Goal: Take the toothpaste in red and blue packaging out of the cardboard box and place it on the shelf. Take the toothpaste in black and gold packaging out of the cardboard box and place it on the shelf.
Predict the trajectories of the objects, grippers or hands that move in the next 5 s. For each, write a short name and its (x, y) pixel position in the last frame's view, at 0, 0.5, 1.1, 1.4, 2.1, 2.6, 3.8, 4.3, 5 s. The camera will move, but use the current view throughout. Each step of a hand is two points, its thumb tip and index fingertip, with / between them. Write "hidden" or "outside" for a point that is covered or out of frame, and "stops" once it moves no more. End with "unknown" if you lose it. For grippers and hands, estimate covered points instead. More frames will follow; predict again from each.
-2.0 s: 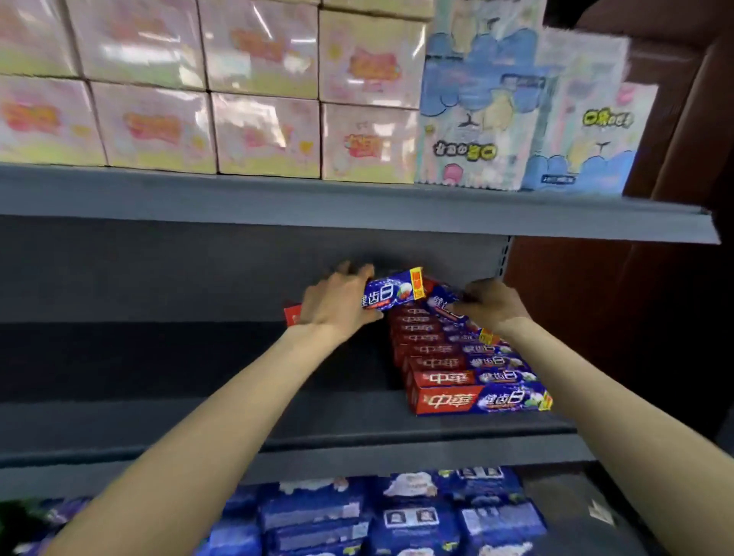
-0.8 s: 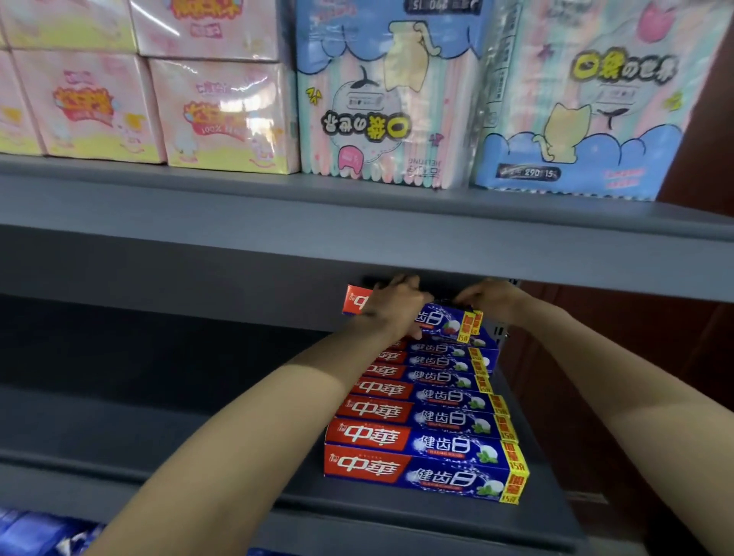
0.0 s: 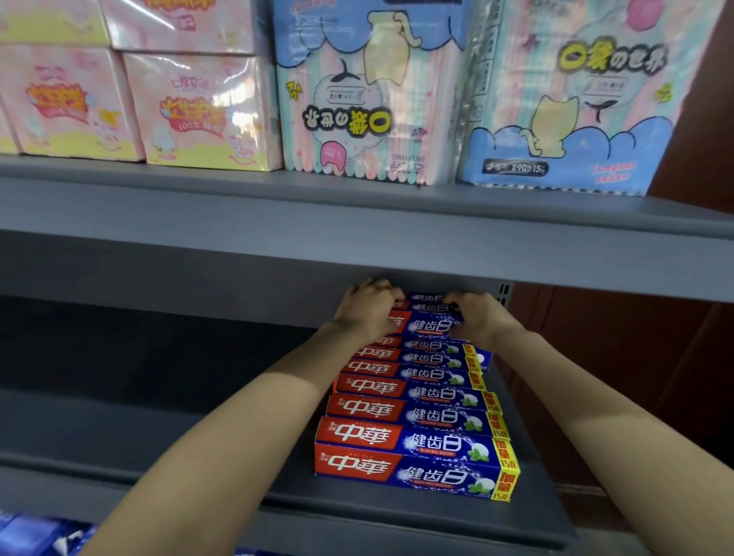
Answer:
gold toothpaste box: hidden hidden outside outside outside outside outside outside (141, 320)
black toothpaste box: hidden hidden outside outside outside outside outside (46, 355) (211, 309)
left hand: (397, 321)/(403, 288) (341, 305)/(338, 300) outside outside outside outside outside (5, 323)/(13, 314) (136, 337)/(130, 281)
right hand: (449, 333)/(445, 297) (367, 304)/(361, 289) outside outside outside outside outside (45, 341)/(45, 346) (223, 297)/(207, 305)

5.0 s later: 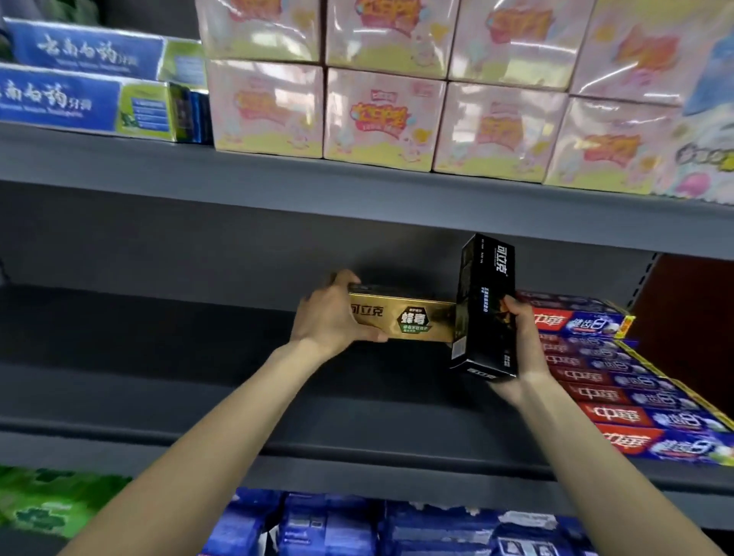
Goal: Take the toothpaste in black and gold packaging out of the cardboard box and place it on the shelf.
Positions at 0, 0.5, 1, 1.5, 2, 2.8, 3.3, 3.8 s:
gold toothpaste box: (399, 318) (425, 316) (451, 312) (436, 317) (426, 321) stops
black toothpaste box: (486, 307) (505, 302) (552, 299) (525, 300) (463, 313) (429, 288) stops
left hand: (388, 333)/(362, 282) (416, 326)/(411, 282) (436, 317)/(433, 282) (413, 316)/(413, 284) (398, 287)/(401, 269) (391, 278)/(386, 260) (385, 284)/(388, 263) (291, 315)/(291, 312)
right hand: (497, 296)/(469, 304) (519, 286)/(491, 291) (563, 269)/(548, 277) (529, 272)/(518, 283) (465, 304)/(466, 298) (434, 283)/(425, 261) (430, 289)/(427, 259) (322, 332)/(314, 324)

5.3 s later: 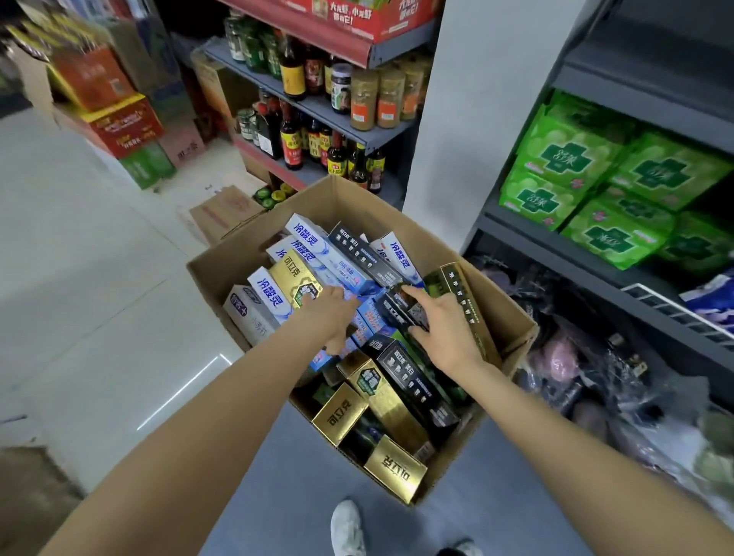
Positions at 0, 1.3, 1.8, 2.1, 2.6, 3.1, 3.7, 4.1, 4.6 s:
gold toothpaste box: (310, 296) (388, 279) (702, 245) outside outside outside outside outside outside
black toothpaste box: (415, 321) (479, 280) outside outside outside outside outside outside outside
left hand: (329, 350)/(355, 294) (417, 272)/(408, 250) outside outside outside outside outside outside outside
right hand: (409, 324)/(404, 279) (492, 253)/(483, 251) outside outside outside outside outside outside outside

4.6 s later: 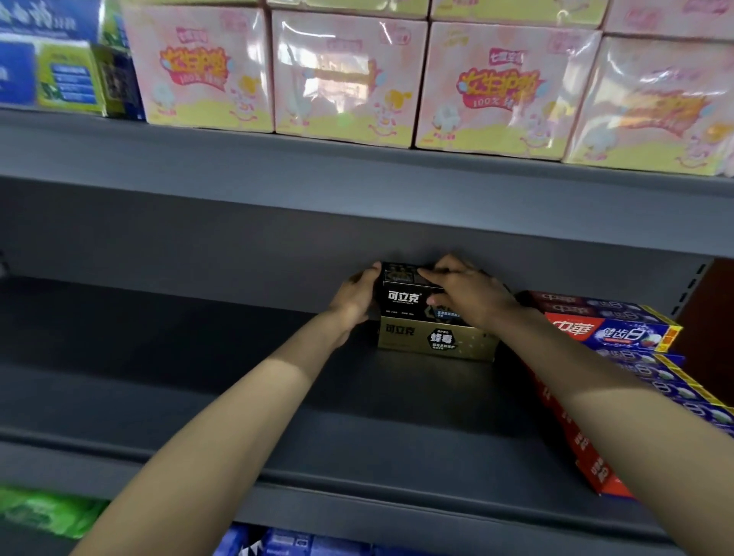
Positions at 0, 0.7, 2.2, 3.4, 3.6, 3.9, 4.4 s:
left hand: (379, 261)/(383, 270) (378, 286)/(381, 274) outside outside outside outside outside
right hand: (426, 296)/(418, 262) (411, 297)/(408, 266) outside outside outside outside outside

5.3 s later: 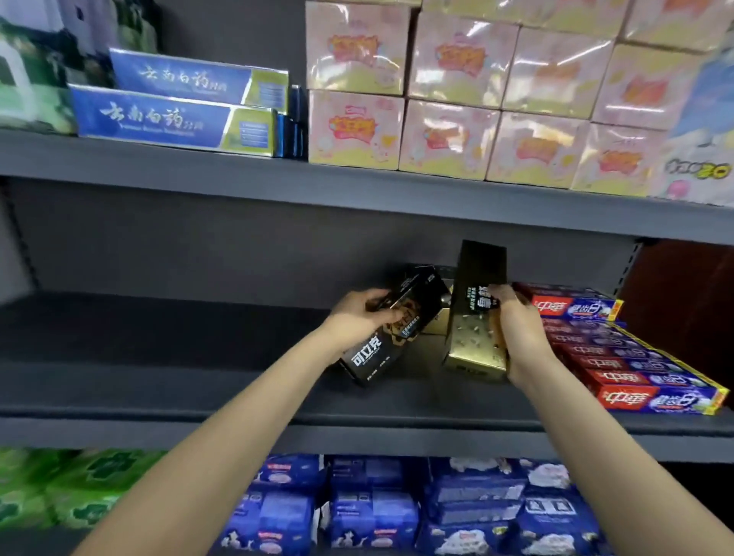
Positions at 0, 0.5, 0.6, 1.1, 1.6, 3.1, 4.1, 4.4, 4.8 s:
black toothpaste box: (393, 326) (435, 320) (439, 325) (461, 324) (460, 327) (460, 333) stops
gold toothpaste box: (478, 307) (516, 306) (527, 300) (544, 292) (527, 291) (467, 296) hidden hidden hidden
left hand: (401, 316)/(394, 293) (445, 309)/(439, 289) (449, 319)/(445, 296) (474, 322)/(474, 298) (463, 318)/(469, 301) (420, 288)/(416, 281) outside outside unknown
right hand: (488, 288)/(481, 296) (521, 279)/(518, 289) (536, 271)/(528, 281) (550, 261)/(549, 274) (526, 263)/(529, 274) (456, 294)/(444, 271) outside outside unknown

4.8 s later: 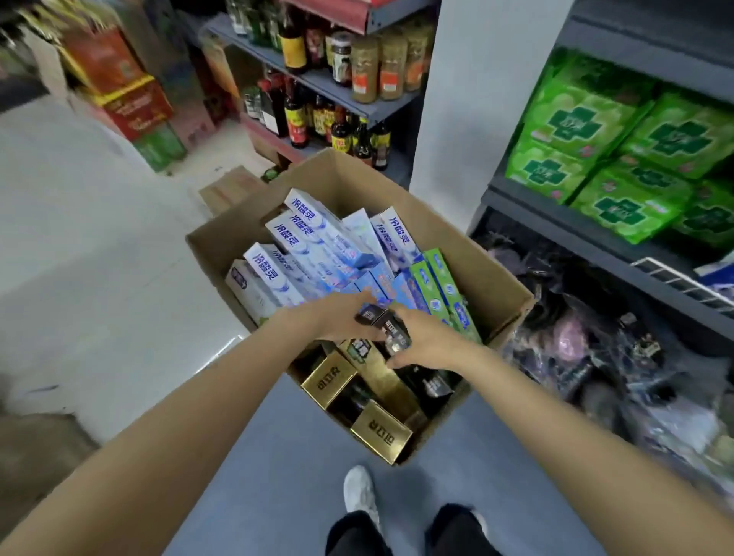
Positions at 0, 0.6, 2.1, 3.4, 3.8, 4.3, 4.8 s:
gold toothpaste box: (378, 373) (380, 362) outside outside outside outside outside
left hand: (385, 338)/(373, 308) (376, 326)/(363, 290) outside outside outside outside outside
right hand: (385, 367)/(384, 311) (395, 353)/(397, 326) outside unknown

